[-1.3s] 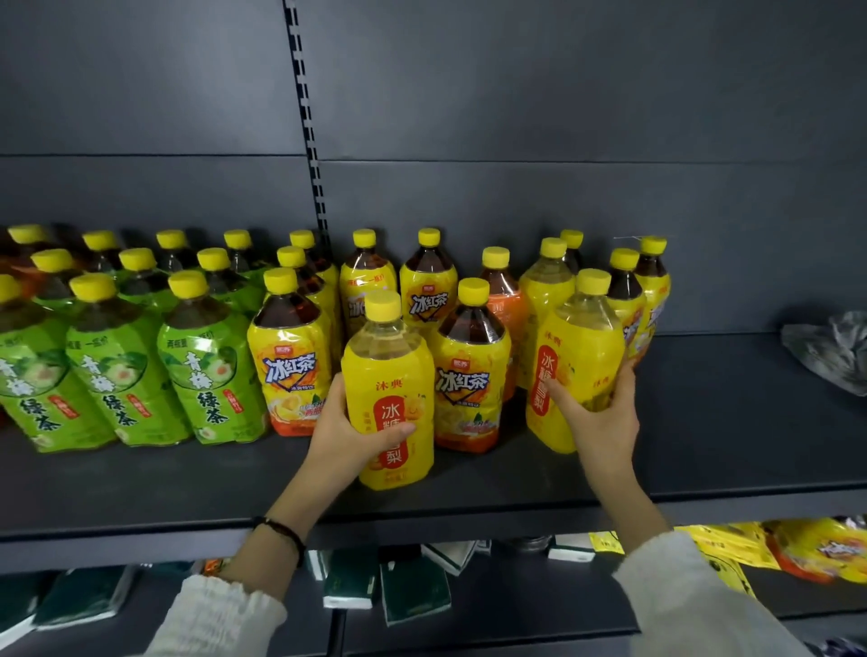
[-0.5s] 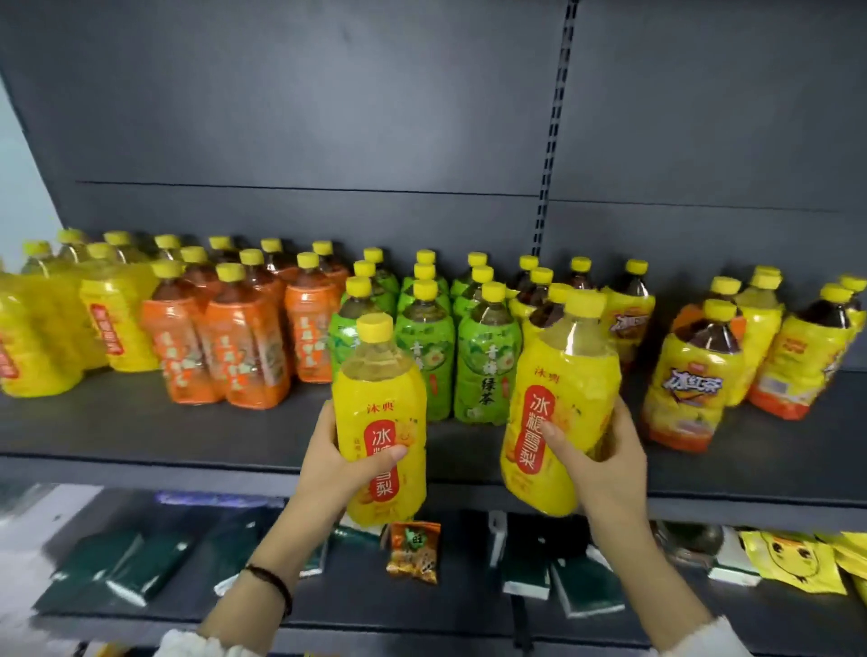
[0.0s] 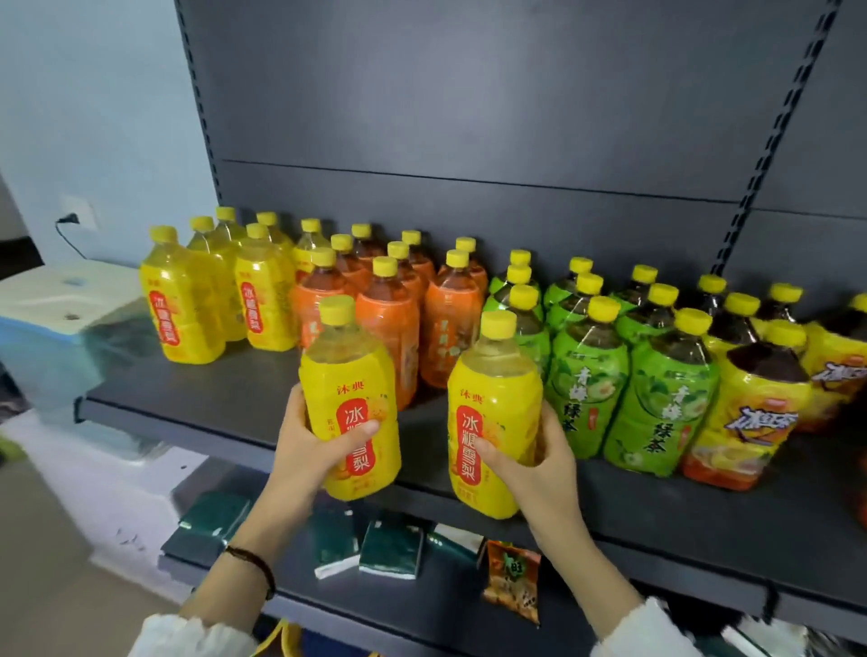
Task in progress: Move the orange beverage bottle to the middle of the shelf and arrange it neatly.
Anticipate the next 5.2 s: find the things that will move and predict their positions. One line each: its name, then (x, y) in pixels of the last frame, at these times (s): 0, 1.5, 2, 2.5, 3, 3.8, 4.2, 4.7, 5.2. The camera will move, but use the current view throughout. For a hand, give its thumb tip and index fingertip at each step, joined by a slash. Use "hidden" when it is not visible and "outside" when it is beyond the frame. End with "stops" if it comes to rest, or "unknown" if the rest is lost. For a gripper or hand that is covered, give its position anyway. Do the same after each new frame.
yellow pear drink bottle: (349, 402) (218, 309) stops
yellow pear drink bottle: (493, 417) (253, 329) (264, 317) (265, 307) (265, 307) (262, 304) (258, 296) (283, 300) (286, 292)
yellow pear drink bottle: (267, 290) (267, 290) (267, 290) (267, 290) (274, 263) (252, 264) stops
left hand: (380, 429)/(337, 376) (194, 320)/(137, 277) (184, 313)/(151, 275) (148, 288)/(143, 271) (132, 273)/(160, 260) (137, 287)/(163, 262) (133, 284)/(169, 272) (139, 291)/(159, 265) (138, 290)/(165, 266)
right hand: (473, 445)/(518, 387) (230, 343)/(294, 319) (251, 333)/(296, 310) (240, 250)/(254, 249) (239, 236)/(258, 229) (252, 263)/(285, 238) (258, 263)/(279, 221) (271, 322)/(313, 313) (278, 309)/(319, 309)

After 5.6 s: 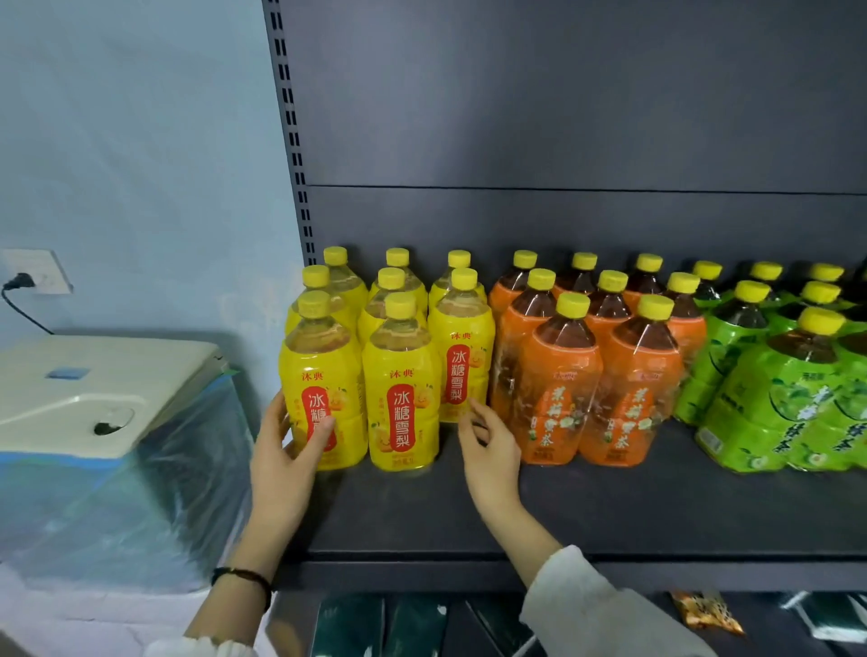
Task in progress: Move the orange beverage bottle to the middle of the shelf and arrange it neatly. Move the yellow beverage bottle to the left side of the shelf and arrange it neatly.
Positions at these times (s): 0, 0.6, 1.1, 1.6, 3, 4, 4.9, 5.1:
left hand: (331, 420)/(304, 385) (715, 504)/(666, 475) outside outside outside outside outside outside
right hand: (464, 418)/(467, 398) (855, 503)/(849, 457) outside outside outside outside outside outside

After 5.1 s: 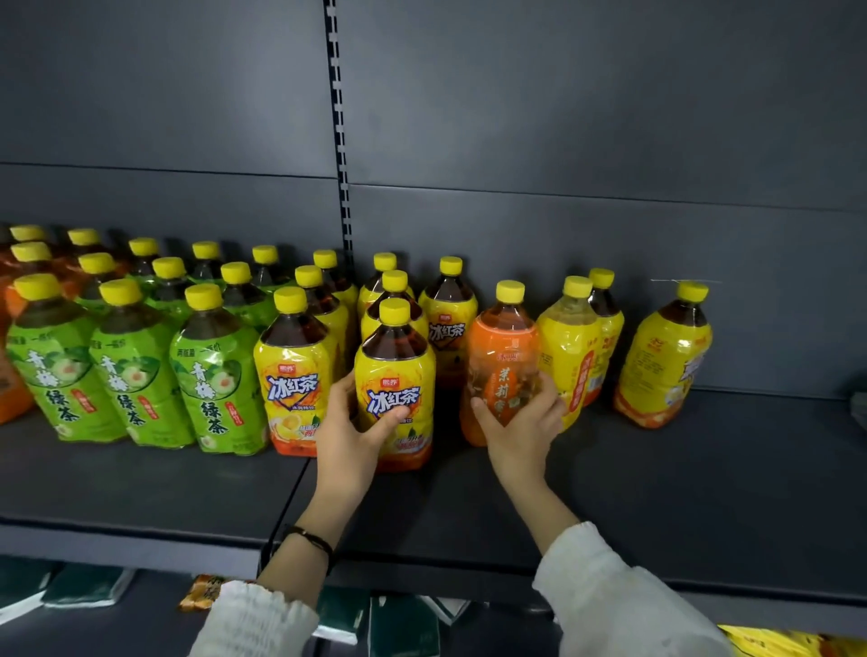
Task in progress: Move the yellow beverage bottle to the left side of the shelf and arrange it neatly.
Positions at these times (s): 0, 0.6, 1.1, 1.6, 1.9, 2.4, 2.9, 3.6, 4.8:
iced tea bottle with yellow label: (664, 358) (664, 358) (664, 358) (664, 358) (664, 358) (659, 355) (600, 412) (471, 412) (493, 371)
orange beverage bottle: (501, 366) (496, 354) (496, 354) (496, 354) (496, 354) (496, 354) (496, 354) (496, 354) (584, 374)
yellow pear drink bottle: (568, 352) (568, 352) (568, 352) (568, 352) (568, 352) (568, 352) (568, 352) (568, 352) (668, 352)
left hand: (405, 408)/(364, 373) (355, 403)/(293, 379) (358, 408)/(268, 375) (390, 392)/(308, 361) (381, 403)/(317, 366) (381, 402)/(315, 365) (392, 411)/(349, 387) (458, 435)/(422, 391) (482, 387)/(444, 359)
right hand: (474, 402)/(539, 371) (420, 392)/(436, 361) (403, 379)/(413, 354) (536, 400)/(535, 397) (635, 396)/(707, 395) (626, 394)/(678, 384) (548, 461)/(619, 430) (525, 362)/(547, 328) (578, 335)/(615, 292)

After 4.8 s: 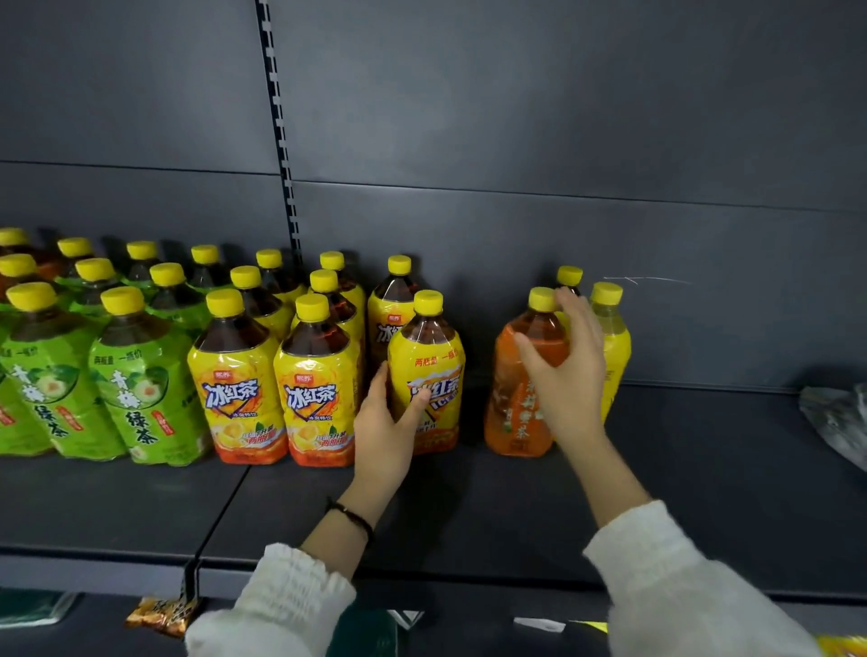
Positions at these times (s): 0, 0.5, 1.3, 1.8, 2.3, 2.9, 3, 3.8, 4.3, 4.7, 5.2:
iced tea bottle with yellow label: (425, 375) (422, 371) (391, 352) stops
iced tea bottle with yellow label: (569, 291) (569, 291) (569, 291) (569, 291) (569, 291) (569, 291) (569, 291) (552, 335) (554, 359) (460, 398) (390, 391)
orange beverage bottle: (527, 375) (527, 371) (527, 371) (527, 375) (430, 431) (282, 448) (260, 447) (240, 429) (241, 426) (237, 427) (228, 428)
yellow pear drink bottle: (606, 352) (588, 365) (588, 365) (588, 365) (588, 365) (578, 372) (554, 376) (470, 340) stops
left hand: (425, 390)/(389, 362) (335, 394)/(235, 369) (351, 433)/(284, 389) (353, 440)/(302, 406) (458, 453)/(412, 376) (272, 472)/(253, 405) (254, 459)/(231, 404) (224, 431)/(211, 395) (216, 442)/(211, 392) (214, 440)/(217, 398) (253, 462)/(212, 387)
right hand: (517, 336)/(554, 292) (434, 387)/(465, 351) (480, 401)/(519, 383) (489, 400)/(565, 380) (434, 477)/(466, 424) (543, 396)/(598, 382) (525, 406)/(572, 383) (547, 340)/(581, 343) (543, 367)/(584, 348) (455, 417)/(492, 379) (379, 404)/(433, 367)

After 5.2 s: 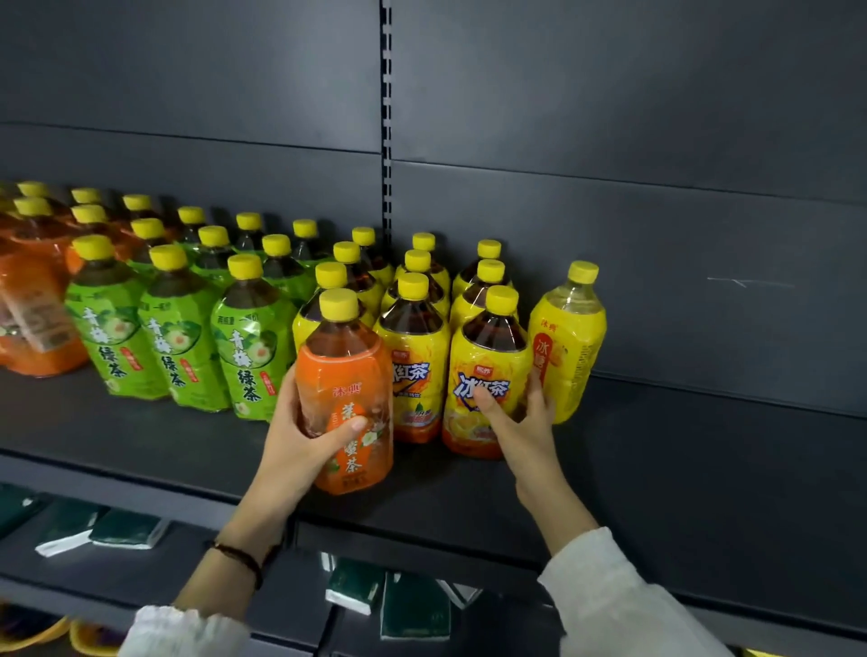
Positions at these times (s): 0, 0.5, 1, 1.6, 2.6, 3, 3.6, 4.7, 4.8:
orange beverage bottle: (344, 394) (256, 414) outside (34, 315) (61, 306) stops
yellow pear drink bottle: (564, 344) (564, 344) (564, 344) (564, 344) (564, 344) (564, 344) (566, 355) (215, 429) (151, 418)
left hand: (367, 428)/(323, 354) (265, 444)/(255, 364) outside/(7, 336) (36, 331)/outside (132, 336)/(137, 315) (261, 343)/(222, 309) (267, 340)/(222, 308) (186, 426)/(211, 361) (116, 417)/(149, 353)
right hand: (473, 388)/(522, 356) (257, 380)/(281, 335) (186, 308)/(222, 258) (202, 313)/(252, 249) (205, 285)/(233, 246) (485, 337)/(484, 326) (550, 365)/(612, 332) (211, 470)/(255, 379) (162, 435)/(204, 366)

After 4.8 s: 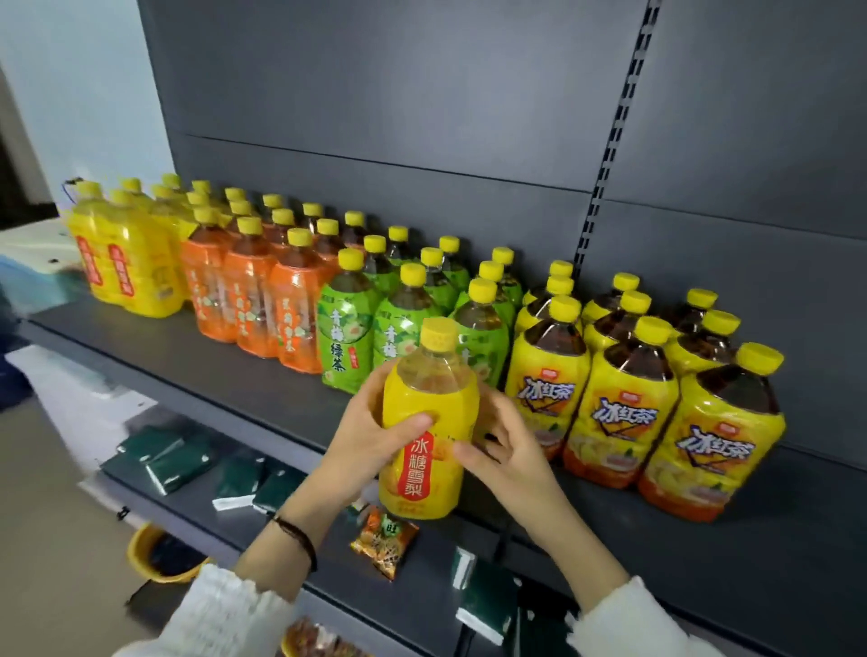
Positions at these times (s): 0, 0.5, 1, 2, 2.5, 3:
yellow pear drink bottle: (428, 421) (205, 339) (165, 299) (156, 264) stops
left hand: (437, 420)/(417, 361) (198, 326)/(216, 295) (166, 303)/(163, 261) (151, 264)/(139, 246) (135, 262)/(91, 234) (123, 258)/(74, 234)
right hand: (441, 439)/(468, 380) (344, 298)/(378, 269) (273, 294)/(292, 261) (264, 296)/(277, 266) (139, 279)/(168, 257) (132, 291)/(158, 266)

